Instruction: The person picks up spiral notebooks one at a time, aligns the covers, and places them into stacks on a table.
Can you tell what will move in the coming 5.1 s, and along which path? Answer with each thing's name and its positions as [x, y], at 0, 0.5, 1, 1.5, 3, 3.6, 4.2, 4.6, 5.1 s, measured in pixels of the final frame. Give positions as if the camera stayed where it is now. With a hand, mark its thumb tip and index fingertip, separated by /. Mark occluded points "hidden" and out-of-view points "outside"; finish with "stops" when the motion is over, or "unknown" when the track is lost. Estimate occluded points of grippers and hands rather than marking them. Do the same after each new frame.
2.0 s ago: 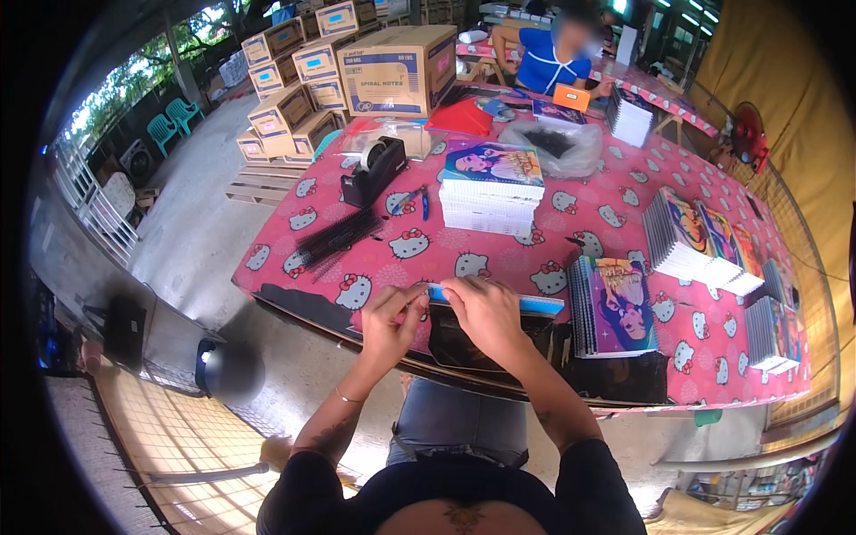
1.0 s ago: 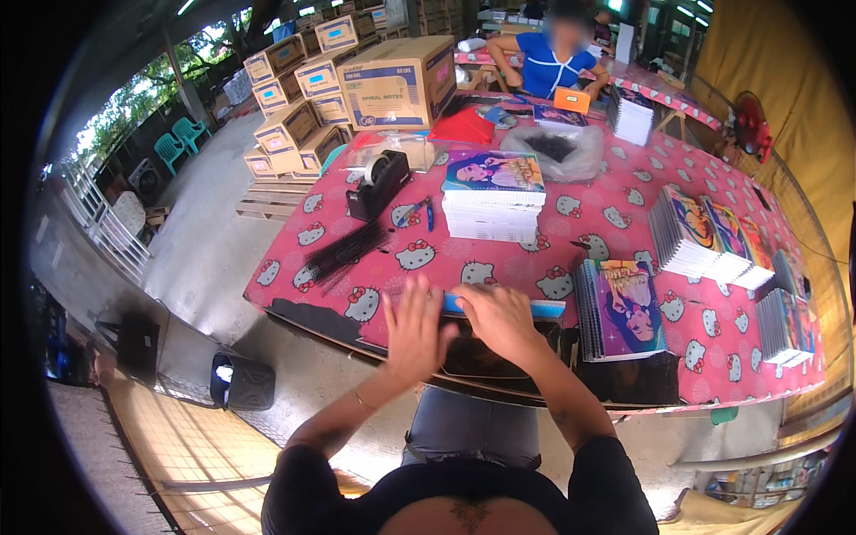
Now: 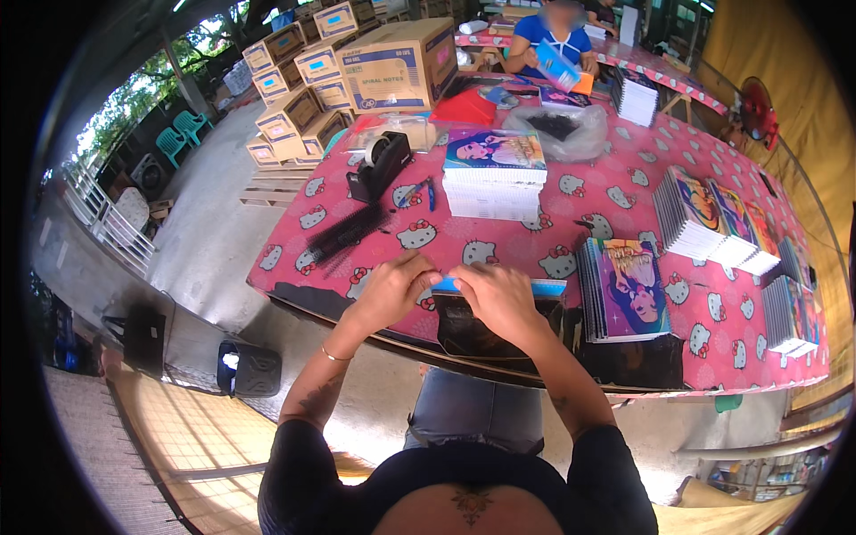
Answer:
left hand: [439, 281]/[431, 274] [464, 337]/[438, 289] [458, 302]/[437, 284] [441, 286]/[436, 273] [440, 292]/[435, 283] [442, 291]/[445, 274] [459, 308]/[434, 267] [449, 291]/[446, 279] [445, 289]/[440, 278]
right hand: [460, 283]/[457, 278] [458, 282]/[463, 280] [489, 290]/[484, 281] [488, 290]/[484, 283] [462, 287]/[466, 283] [461, 288]/[466, 284] [478, 288]/[476, 280] [478, 293]/[475, 287] [475, 291]/[472, 286]

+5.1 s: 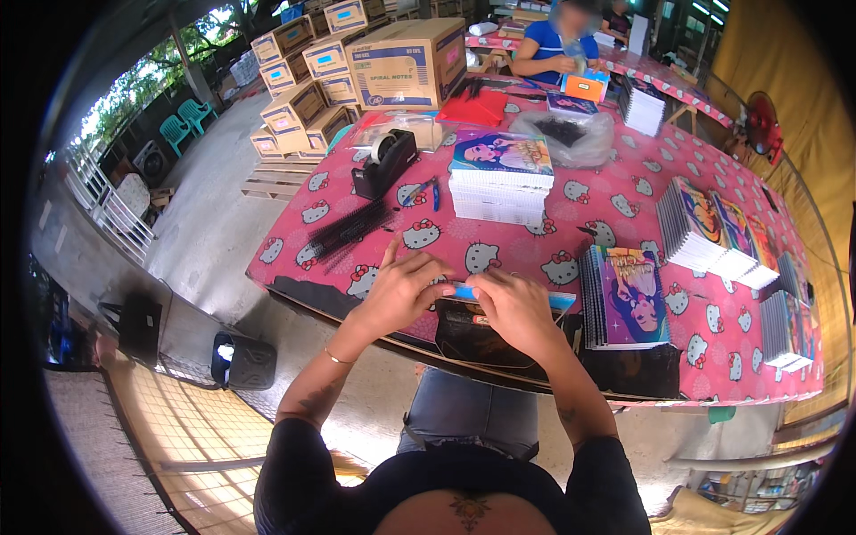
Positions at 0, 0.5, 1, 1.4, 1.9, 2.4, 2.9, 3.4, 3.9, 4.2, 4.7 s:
notebook with illustrated purple and blue cover: [508, 296] [507, 296] [501, 298] [502, 296] [498, 296] [498, 296] [490, 297] [478, 292] stops
black spiral binding coil: [416, 277] [415, 278] [413, 276] [423, 274] [437, 277] [441, 278] [446, 282] [452, 275] [454, 275] [463, 279] [465, 283]
left hand: [448, 289]/[443, 278] [438, 294]/[433, 275] [441, 292]/[437, 277] [483, 340]/[458, 291] [487, 328]/[468, 274] [493, 337]/[487, 288] [501, 329]/[495, 283] [503, 319]/[496, 263] [513, 326]/[517, 268] [517, 345]/[519, 296] [515, 306]/[514, 297]
right hand: [478, 293]/[475, 288] [461, 290]/[464, 276] [479, 293]/[479, 284] [486, 291]/[483, 283] [506, 298]/[500, 285] [501, 301]/[502, 275] [516, 308]/[520, 295] [511, 314]/[509, 299] [508, 315]/[508, 300] [511, 313]/[513, 293] [533, 308]/[537, 303]

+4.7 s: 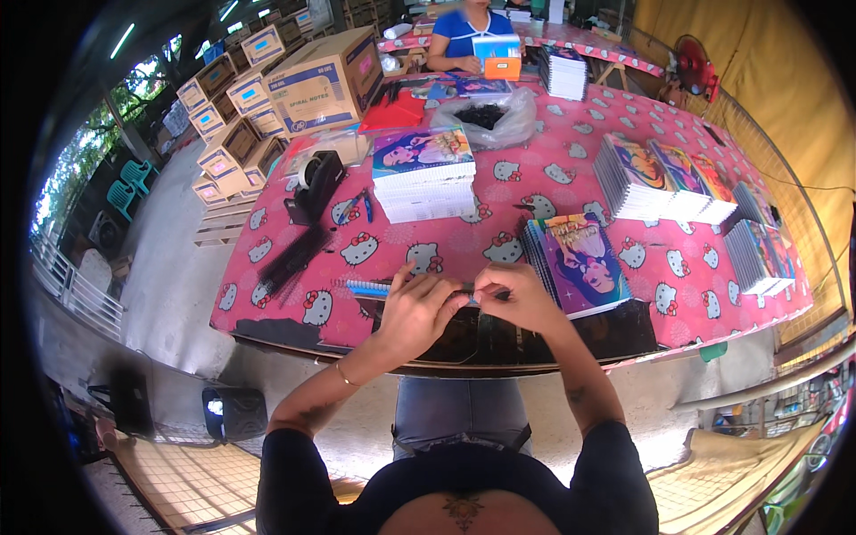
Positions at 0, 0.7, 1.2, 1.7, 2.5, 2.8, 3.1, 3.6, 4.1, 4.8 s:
notebook with illustrated purple and blue cover: [412, 293] [576, 259] stops
notebook with illustrated purple and blue cover: [423, 151] [423, 151] [422, 148] [420, 150] [452, 267] [442, 273] [414, 294] [442, 289] [449, 284] [452, 285]
black spiral binding coil: hidden hidden hidden hidden hidden hidden hidden hidden [327, 270] [356, 295]
left hand: [458, 298]/[455, 289] [539, 282]/[559, 283] [422, 174]/[421, 165] [411, 170]/[413, 162] [413, 258]/[419, 243] [421, 270]/[430, 251] [358, 295]/[347, 264] [311, 259]/[306, 251] [341, 271]/[336, 256] [378, 288]/[375, 291]
right hand: [477, 296]/[480, 290] [599, 306]/[620, 273] [633, 295]/[659, 271] [482, 295]/[484, 249] [473, 296]/[474, 283] [465, 305]/[468, 285] [461, 306]/[476, 273] [470, 287]/[490, 246] [391, 285]/[392, 278] [394, 286]/[397, 282]

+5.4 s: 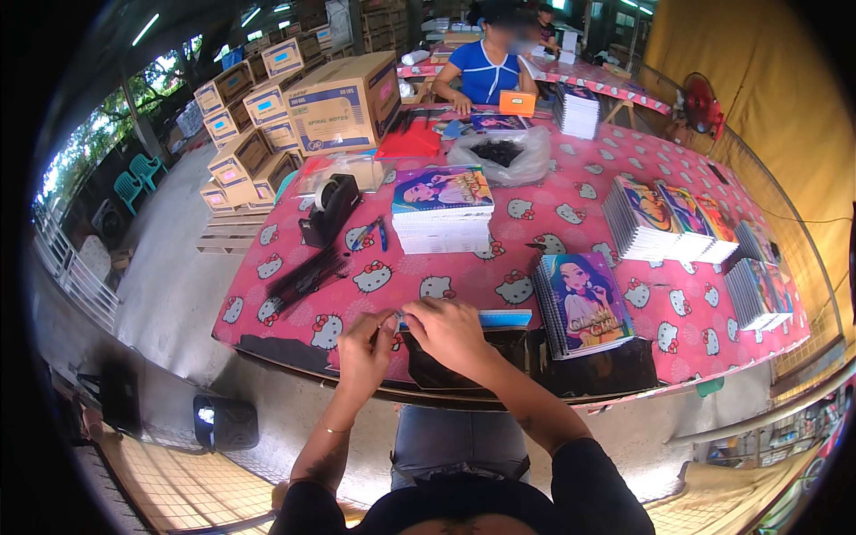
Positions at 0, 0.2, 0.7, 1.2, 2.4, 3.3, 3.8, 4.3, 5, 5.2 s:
notebook with illustrated purple and blue cover: [465, 320] [470, 319] [467, 319] [466, 320] [470, 326] [455, 326] [444, 327] stops
black spiral binding coil: [370, 318] [374, 316] [372, 315] [370, 311] [394, 310] [405, 316] [400, 315] [418, 314] [427, 311] [428, 315]
left hand: [393, 321]/[391, 311] [396, 321]/[396, 311] [395, 319]/[391, 310] [409, 322]/[406, 306] [444, 328]/[417, 283] [459, 357]/[440, 308] [460, 346]/[442, 288] [482, 334]/[458, 275] [488, 363]/[481, 317] [484, 330]/[480, 320]
right hand: [409, 320]/[409, 311] [417, 315]/[418, 305] [416, 317]/[416, 308] [435, 319]/[433, 313] [457, 324]/[451, 310] [477, 328]/[489, 301] [478, 334]/[481, 317] [483, 337]/[478, 327] [476, 336]/[484, 336] [502, 331]/[497, 318]

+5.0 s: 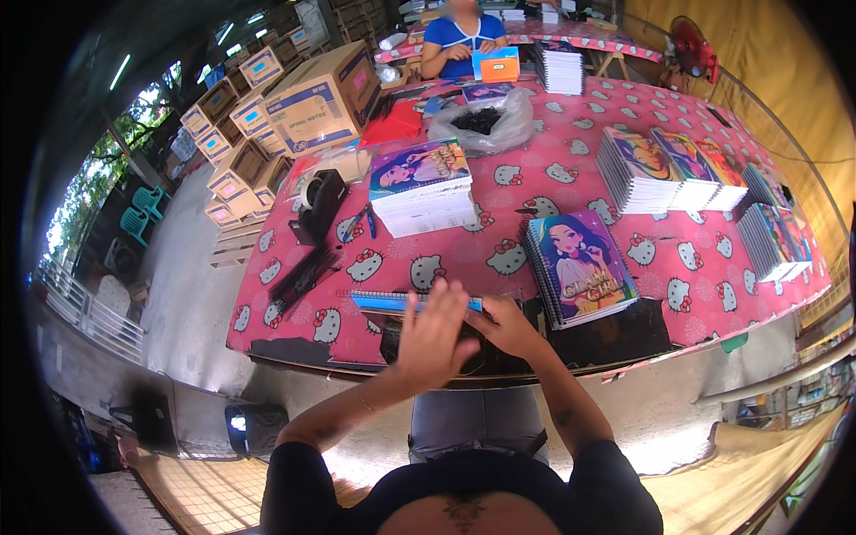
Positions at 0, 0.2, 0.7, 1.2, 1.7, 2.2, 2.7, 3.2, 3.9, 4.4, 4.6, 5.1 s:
notebook with illustrated purple and blue cover: [416, 304] [415, 307] [432, 294] [587, 262] [577, 259] [590, 262] [576, 259] [579, 250] stops
notebook with illustrated purple and blue cover: [419, 167] [419, 167] [419, 167] [419, 167] [419, 167] [419, 167] [419, 167] [419, 167] [419, 166] [419, 168] [420, 168] [477, 272]
left hand: [476, 341]/[461, 295] [466, 308]/[461, 297] [411, 287]/[409, 269] [404, 198]/[406, 181] [401, 204]/[402, 184] [576, 209]/[556, 193] [569, 200]/[557, 216] [525, 169]/[515, 157] [415, 191]/[417, 181] [415, 191]/[419, 184] [415, 189]/[419, 185] [439, 259]/[447, 244]
right hand: [462, 314]/[472, 313] [484, 307]/[479, 294] [464, 328]/[480, 286] [610, 251]/[618, 230] [577, 266]/[593, 229] [588, 344]/[583, 342] [583, 327]/[588, 333] [591, 328]/[592, 332] [507, 306]/[506, 289] [488, 315]/[488, 300] [488, 315]/[488, 301] [500, 307]/[507, 283]

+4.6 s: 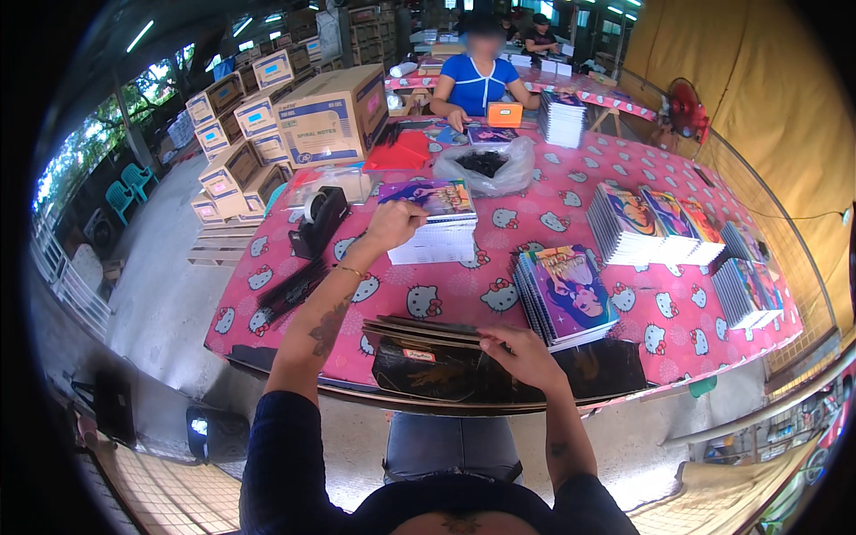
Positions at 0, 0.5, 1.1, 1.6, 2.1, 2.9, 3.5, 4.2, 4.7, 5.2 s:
notebook with illustrated purple and blue cover: [427, 201] [479, 304] [421, 332] [432, 328] [432, 328] [450, 328] stops
left hand: [420, 221]/[425, 216] [456, 287]/[466, 274] [347, 324]/[346, 306] [308, 280]/[306, 273] [302, 292]/[299, 279] [371, 336]/[368, 325] [381, 334]/[378, 322] [398, 332]/[379, 303] [387, 323]/[381, 319] [418, 347]/[379, 304]
right hand: [483, 345]/[483, 333] [496, 339]/[503, 318] [447, 350]/[466, 312] [555, 239]/[562, 224] [538, 246]/[551, 254] [392, 327]/[397, 322] [414, 330]/[417, 327] stops

